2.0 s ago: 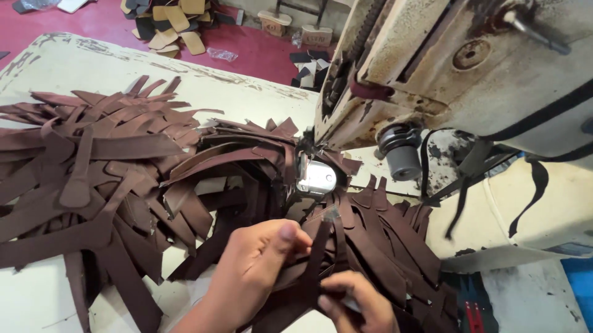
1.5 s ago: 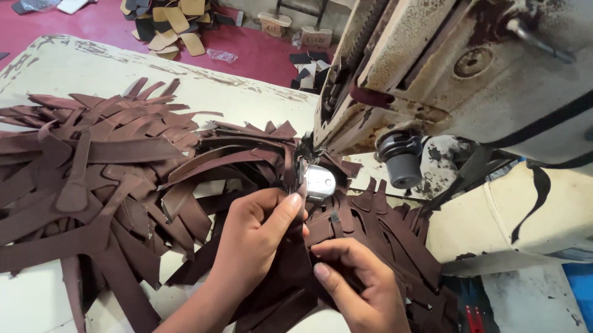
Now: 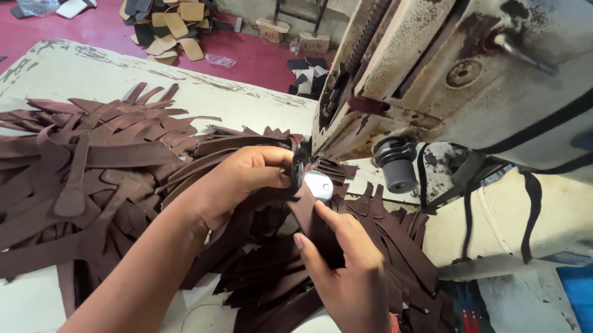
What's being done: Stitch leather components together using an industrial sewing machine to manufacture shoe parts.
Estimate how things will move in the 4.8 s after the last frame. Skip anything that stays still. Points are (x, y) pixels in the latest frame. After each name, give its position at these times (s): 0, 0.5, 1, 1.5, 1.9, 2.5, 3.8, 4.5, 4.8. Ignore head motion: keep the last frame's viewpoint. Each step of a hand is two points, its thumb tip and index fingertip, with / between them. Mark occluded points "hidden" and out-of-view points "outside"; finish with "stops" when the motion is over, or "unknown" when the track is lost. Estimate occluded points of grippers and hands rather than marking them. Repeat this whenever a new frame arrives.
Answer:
brown Y-shaped leather strap: (293, 196) (291, 186) (300, 195) (290, 184) (289, 183) (286, 161) (268, 145) (268, 145) hidden
brown Y-shaped leather strap: hidden hidden hidden hidden hidden hidden (291, 280) (288, 248) (294, 220)
left hand: (290, 181)/(300, 182) (283, 178)/(289, 167) (285, 187)/(268, 158) (270, 183)/(261, 189) (282, 205)/(272, 215) (289, 227)/(288, 217) (298, 211)/(295, 247) (280, 230)/(277, 226) (285, 221)/(283, 203)
right hand: (301, 237)/(320, 203) (319, 208)/(326, 176) (316, 235)/(317, 203) (342, 194)/(321, 173) (319, 206)/(320, 183) (317, 230)/(307, 190) (293, 304)/(309, 269) (299, 288)/(320, 247) (311, 269)/(327, 231)

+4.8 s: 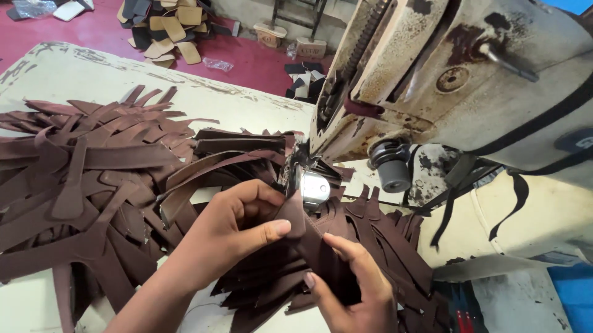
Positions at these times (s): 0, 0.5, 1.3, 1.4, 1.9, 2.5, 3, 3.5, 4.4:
brown Y-shaped leather strap: (295, 227) (296, 206) (291, 193) (291, 193) (283, 206) (295, 196) (295, 189) (285, 192) (281, 158)
left hand: (286, 228)/(284, 210) (283, 196)/(290, 168) (286, 180)/(297, 172) (281, 180)/(292, 169) (275, 193)/(270, 179) (271, 178)/(260, 181) (269, 182)/(256, 189) (293, 219)/(273, 230) (284, 254)/(284, 222)
right hand: (310, 276)/(327, 238) (305, 247)/(321, 213) (314, 217)/(323, 188) (316, 211)/(323, 181) (295, 261)/(300, 222) (328, 234)/(319, 208) (335, 205)/(320, 189) (326, 169)/(328, 168) (307, 233)/(304, 195)

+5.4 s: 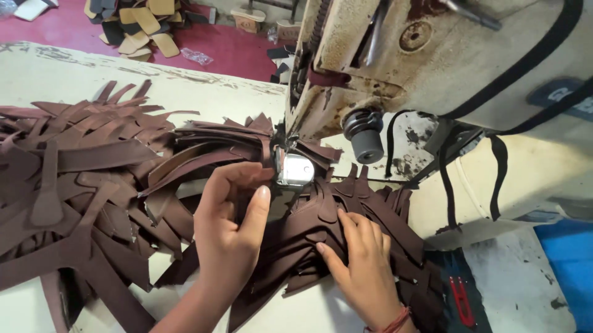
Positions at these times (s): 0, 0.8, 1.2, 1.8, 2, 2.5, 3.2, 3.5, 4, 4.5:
brown Y-shaped leather strap: (326, 216) (277, 276) (270, 252) (272, 218) (276, 212) (274, 185) (267, 171) (273, 180) (272, 175) (266, 169)
left hand: (265, 193)/(259, 171) (280, 224)/(280, 238) (266, 187)/(265, 208) (258, 223)/(261, 200) (260, 208)/(266, 179) (260, 175)/(272, 153) (256, 171)/(256, 156) (263, 177)/(241, 162) (245, 163)/(240, 166) (248, 184)/(238, 190)
right hand: (322, 246)/(344, 211) (285, 295)/(293, 256) (278, 281)/(284, 235) (287, 269)/(302, 225) (290, 257)/(303, 213) (279, 225)/(294, 186) (277, 224)/(286, 185) (292, 233)/(290, 195) (314, 209)/(297, 181) (324, 170)/(295, 152)

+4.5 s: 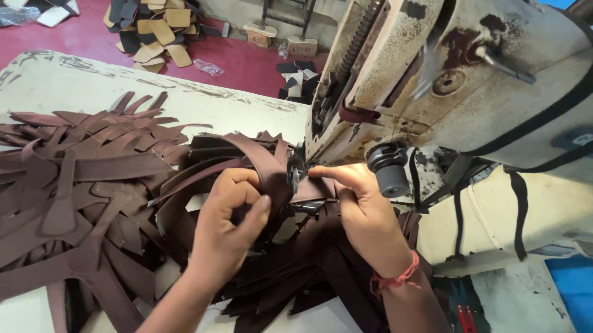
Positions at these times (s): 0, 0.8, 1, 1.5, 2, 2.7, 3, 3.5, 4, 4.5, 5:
brown Y-shaped leather strap: (285, 190) (283, 187) (285, 196) (284, 191) (274, 159) (269, 151) (269, 151) (269, 151) hidden hidden hidden
brown Y-shaped leather strap: hidden hidden hidden hidden hidden (324, 251) (295, 284) (289, 257) (291, 228) (293, 205) (288, 190)
left hand: (267, 205)/(257, 210) (281, 221)/(272, 216) (288, 239)/(283, 231) (293, 244)/(289, 243) (284, 259)/(281, 224) (290, 243)/(289, 233) (300, 234)/(300, 252) (287, 211)/(286, 231) (284, 230)/(282, 217) (281, 194)/(288, 171) (279, 182)/(287, 172)
right hand: (343, 193)/(315, 174) (321, 245)/(321, 230) (320, 238)/(318, 221) (308, 229)/(302, 196) (309, 227)/(301, 195) (333, 272)/(343, 252) (311, 306)/(312, 285) (305, 287)/(307, 259) (307, 274)/(324, 236) (300, 245)/(318, 209) (309, 220)/(324, 184)

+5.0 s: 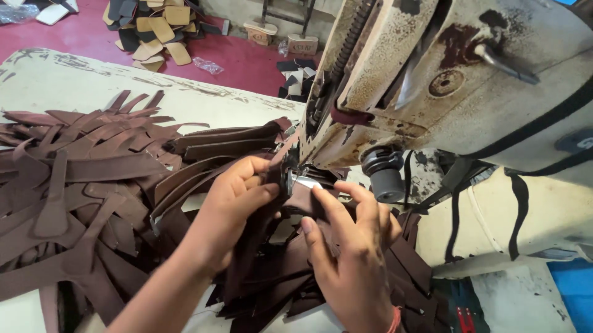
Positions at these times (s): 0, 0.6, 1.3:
left hand: (275, 186)/(282, 175) (265, 190)/(262, 178) (261, 182)/(253, 196)
right hand: (305, 224)/(320, 188) (307, 250)/(305, 213) (328, 216)/(311, 191)

